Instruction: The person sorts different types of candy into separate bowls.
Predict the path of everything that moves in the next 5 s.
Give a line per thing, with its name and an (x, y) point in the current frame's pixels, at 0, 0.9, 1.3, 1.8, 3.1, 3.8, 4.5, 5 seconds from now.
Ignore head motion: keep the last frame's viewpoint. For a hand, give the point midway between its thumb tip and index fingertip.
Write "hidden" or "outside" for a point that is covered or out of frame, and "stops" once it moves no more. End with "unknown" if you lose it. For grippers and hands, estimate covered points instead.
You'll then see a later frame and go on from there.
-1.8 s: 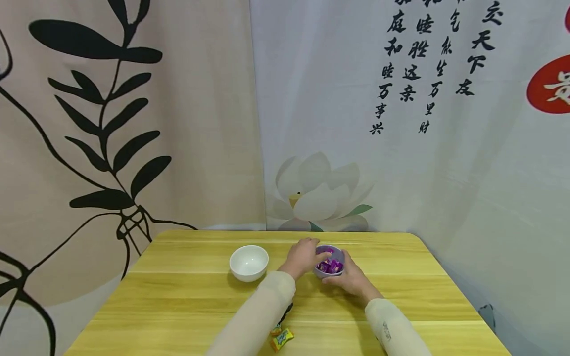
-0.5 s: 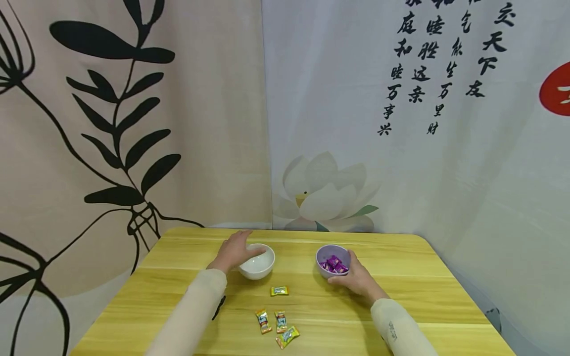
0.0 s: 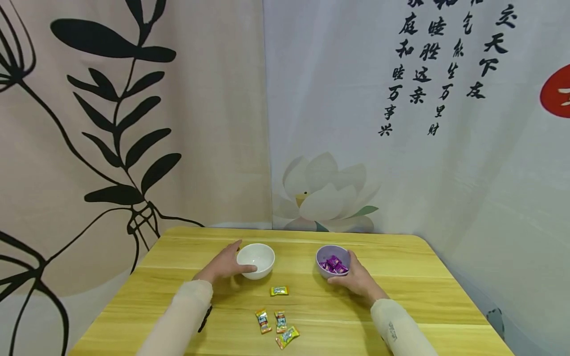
yellow wrapped candy: (280, 291) (280, 291) (280, 291) (280, 291) (278, 290) (281, 272) (267, 256) (252, 265)
right hand: (334, 264) (335, 263) (333, 251) (311, 250) (275, 292) (277, 275) (264, 258) (261, 260)

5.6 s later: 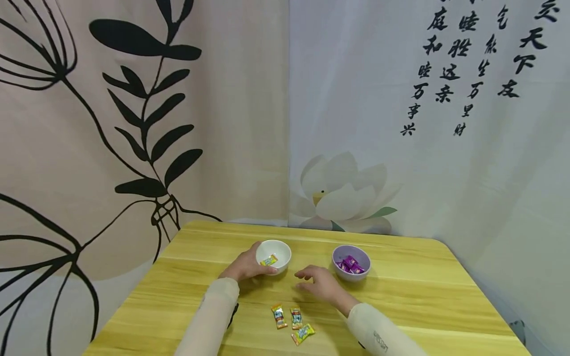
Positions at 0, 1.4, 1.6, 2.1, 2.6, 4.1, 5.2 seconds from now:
yellow-green wrapped candy: (303, 334) (302, 333) (302, 328) (300, 300) (299, 278) (275, 263) (275, 263)
right hand: (291, 280) (298, 332) (297, 327) (295, 302) (294, 279) (283, 256) (291, 300)

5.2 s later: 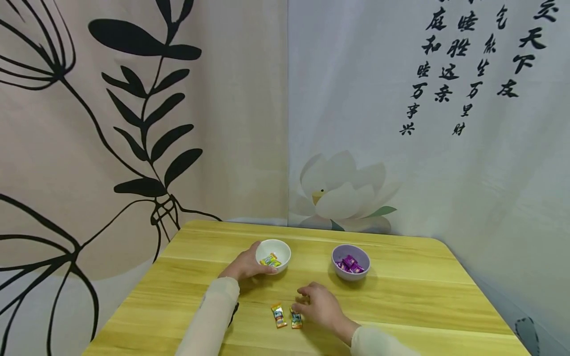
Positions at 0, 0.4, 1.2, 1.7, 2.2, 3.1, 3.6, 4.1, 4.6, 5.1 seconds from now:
orange wrapped candy: (297, 319) (295, 313) (295, 308) (297, 303) (296, 280) (274, 262) stops
right hand: (290, 299) (287, 309) (291, 311) (293, 304) (293, 281) (280, 248) (288, 257) (284, 279) (275, 304) (273, 314)

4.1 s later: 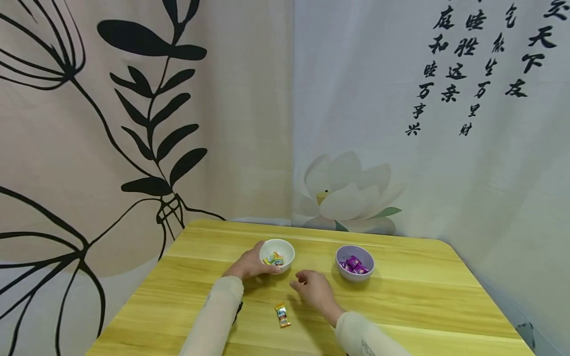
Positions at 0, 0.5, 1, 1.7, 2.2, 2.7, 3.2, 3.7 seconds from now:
orange wrapped candy: (282, 315) (282, 315) (281, 312) (280, 311) (281, 308) (290, 281) (288, 255) (276, 258)
right hand: (288, 279) (279, 303) (277, 314) (279, 314) (277, 309) (287, 283) (287, 259) (276, 252)

